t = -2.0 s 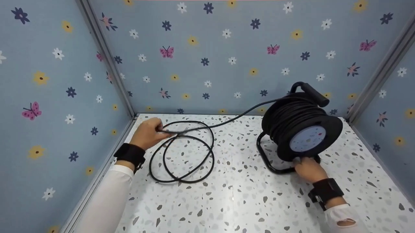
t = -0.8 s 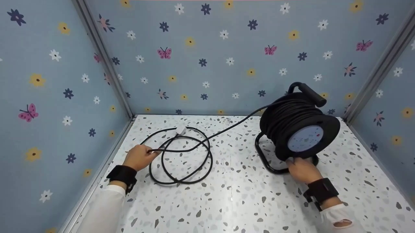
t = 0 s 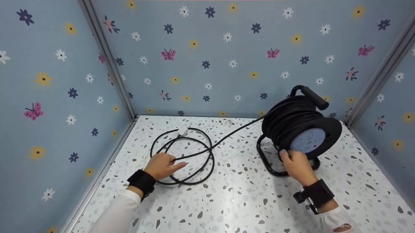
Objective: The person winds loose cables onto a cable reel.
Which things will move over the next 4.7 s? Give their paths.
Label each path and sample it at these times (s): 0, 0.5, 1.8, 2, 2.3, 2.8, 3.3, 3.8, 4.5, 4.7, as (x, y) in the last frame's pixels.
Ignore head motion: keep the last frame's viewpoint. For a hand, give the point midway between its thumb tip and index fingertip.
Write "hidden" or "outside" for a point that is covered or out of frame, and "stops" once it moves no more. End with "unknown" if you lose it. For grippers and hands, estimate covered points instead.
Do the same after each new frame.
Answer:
black cable with white plug: (188, 156) (188, 153) (192, 156) (194, 157) (197, 158) (202, 160) (203, 158) (209, 163) (219, 163) (218, 158)
left hand: (172, 162) (195, 166) (229, 156) (235, 157) (240, 155) (249, 153) (253, 147) (246, 133) (205, 135) (199, 117)
right hand: (279, 153) (288, 137) (321, 121) (324, 122) (329, 125) (331, 129) (333, 133) (328, 145) (305, 160) (300, 161)

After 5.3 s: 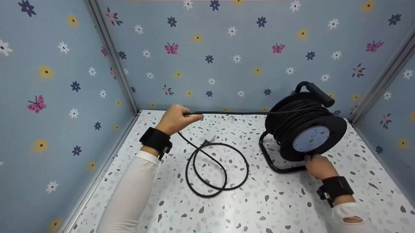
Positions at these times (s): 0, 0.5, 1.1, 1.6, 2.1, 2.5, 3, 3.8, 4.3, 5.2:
black cable with white plug: (212, 155) (214, 160) (218, 164) (219, 165) (224, 166) (221, 169) (230, 164) (218, 162) (202, 149) (191, 147)
left hand: (188, 116) (182, 129) (200, 138) (216, 139) (234, 140) (248, 139) (242, 127) (207, 131) (191, 119) (180, 130)
right hand: (302, 159) (301, 159) (288, 159) (282, 156) (281, 148) (286, 136) (288, 135) (287, 135) (287, 137) (293, 132)

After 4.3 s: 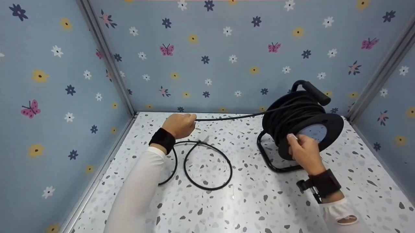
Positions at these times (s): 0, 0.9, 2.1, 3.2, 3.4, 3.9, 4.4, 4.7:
black cable with white plug: (200, 150) (189, 148) (192, 152) (199, 160) (199, 160) (200, 161) (205, 160) (207, 156)
left hand: (188, 120) (177, 132) (228, 147) (270, 137) (271, 136) (255, 155) (214, 174) (193, 154)
right hand: (284, 137) (290, 132) (334, 126) (315, 151) (314, 151) (310, 154) (306, 156) (305, 156)

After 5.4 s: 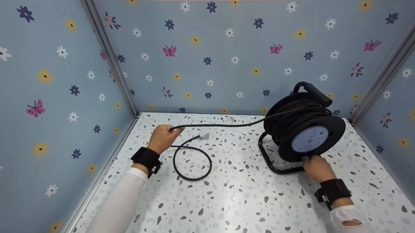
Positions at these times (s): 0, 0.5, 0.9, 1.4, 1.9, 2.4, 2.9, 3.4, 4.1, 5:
black cable with white plug: (193, 148) (199, 151) (204, 153) (216, 151) (223, 147) (228, 146) (233, 144) (214, 133) (216, 150) (241, 157)
left hand: (173, 130) (188, 141) (201, 141) (217, 140) (239, 140) (247, 141) (216, 142) (200, 119) (222, 129) (238, 144)
right hand: (300, 160) (285, 161) (281, 159) (279, 153) (288, 139) (298, 130) (298, 129) (308, 125) (330, 123) (333, 134)

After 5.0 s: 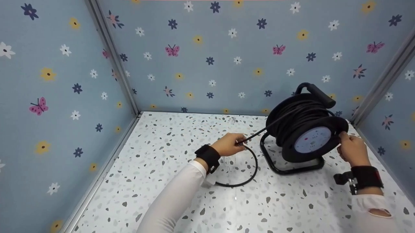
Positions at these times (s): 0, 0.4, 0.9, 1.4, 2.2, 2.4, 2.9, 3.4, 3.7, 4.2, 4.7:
black cable with white plug: (243, 157) (239, 155) (201, 127) (205, 132) (217, 135) (224, 135) (238, 139) (230, 140) (216, 127) (226, 121) (244, 125)
left hand: (240, 144) (221, 140) (189, 113) (195, 125) (214, 130) (223, 130) (238, 132) (219, 156) (204, 134) (194, 130) (219, 132)
right hand: (335, 136) (335, 137) (331, 144) (316, 156) (294, 158) (287, 159) (283, 155) (283, 155) (281, 156) (282, 154) (296, 134)

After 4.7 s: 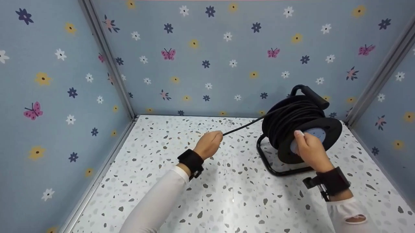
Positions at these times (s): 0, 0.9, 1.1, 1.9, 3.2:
black cable with white plug: (240, 127) (264, 132) (267, 132) (268, 144) hidden
left hand: (215, 135) (255, 133) (262, 131) (243, 138) unknown
right hand: (292, 136) (326, 125) (328, 125) (331, 140) unknown

